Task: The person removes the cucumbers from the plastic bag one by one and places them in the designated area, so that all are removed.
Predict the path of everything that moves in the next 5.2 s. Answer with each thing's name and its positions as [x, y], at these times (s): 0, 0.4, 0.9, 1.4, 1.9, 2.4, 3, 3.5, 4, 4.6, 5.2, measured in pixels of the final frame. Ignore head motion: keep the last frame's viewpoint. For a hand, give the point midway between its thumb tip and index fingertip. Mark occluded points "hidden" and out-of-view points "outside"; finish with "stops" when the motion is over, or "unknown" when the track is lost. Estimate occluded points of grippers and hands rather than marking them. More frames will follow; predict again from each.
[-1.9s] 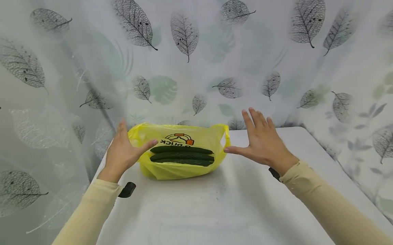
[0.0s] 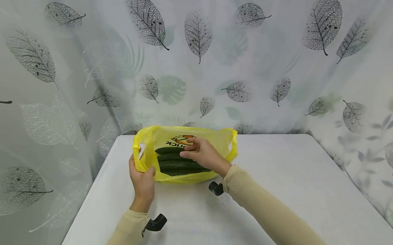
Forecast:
dark green cucumber: [187, 172] [187, 172] [187, 172] [190, 177] [190, 178] [191, 175] [184, 161] [190, 136] [229, 101] [268, 88] [263, 131]
right hand: [185, 147] [183, 159] [185, 169] [186, 177] [188, 180] [191, 175] [192, 166] [194, 148] [222, 120] [258, 106] [264, 135]

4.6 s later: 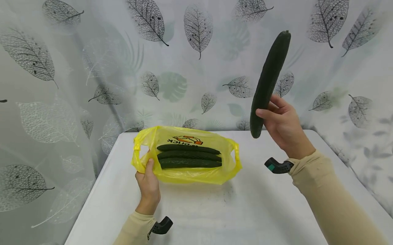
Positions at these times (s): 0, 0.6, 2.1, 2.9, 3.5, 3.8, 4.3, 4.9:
dark green cucumber: [268, 83] [264, 127] [277, 154] stops
right hand: [260, 102] [266, 131] [277, 155] [277, 154] [271, 137] [253, 128] [230, 128] [192, 143]

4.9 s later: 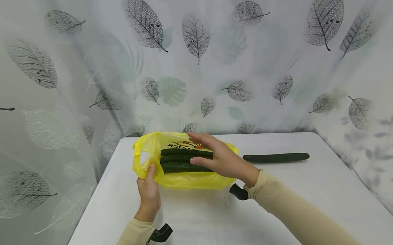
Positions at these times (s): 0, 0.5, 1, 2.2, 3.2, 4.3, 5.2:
dark green cucumber: [189, 167] [189, 167] [189, 167] [190, 168] [192, 171] [189, 166] [192, 140]
right hand: [191, 148] [184, 153] [186, 161] [188, 169] [194, 171] [204, 167] [200, 158]

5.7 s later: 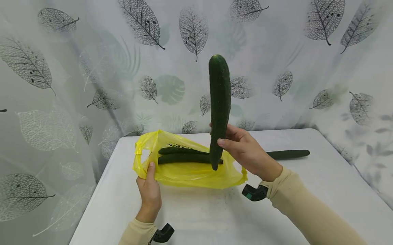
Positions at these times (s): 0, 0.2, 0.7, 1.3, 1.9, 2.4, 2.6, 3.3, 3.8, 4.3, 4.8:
dark green cucumber: [220, 109] [233, 99] [263, 103] [269, 138] [276, 155] [279, 163] stops
right hand: [216, 132] [227, 124] [258, 123] [278, 144] [286, 158] [288, 164] [289, 164] [289, 165] [295, 163] [279, 148] [248, 140]

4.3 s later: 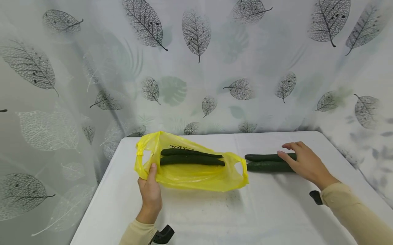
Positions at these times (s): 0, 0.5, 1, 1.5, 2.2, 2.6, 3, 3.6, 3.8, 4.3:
dark green cucumber: [192, 159] [192, 159] [192, 159] [192, 159] [192, 159] [192, 159] [192, 159] [191, 161] [191, 164] [191, 170]
right hand: [282, 150] [250, 142] [213, 140] [186, 140] [176, 152] [176, 156] [183, 159] [188, 166] [189, 167] [192, 172]

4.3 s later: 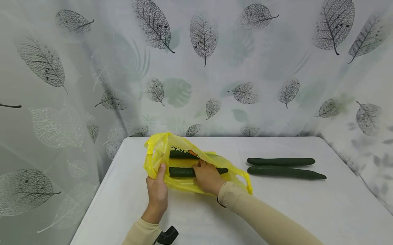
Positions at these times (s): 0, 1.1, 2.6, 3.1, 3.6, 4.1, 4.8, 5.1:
yellow plastic bag: [192, 166] [192, 165] [191, 155] [194, 153] stops
dark green cucumber: [194, 172] [195, 177] [213, 131] [243, 113] [265, 131] [280, 158] [293, 184] [294, 186]
left hand: [165, 161] [163, 160] [157, 145] [158, 140] stops
right hand: [195, 174] [196, 178] [217, 151] [243, 135] [270, 148] [289, 164] [297, 186] [298, 188]

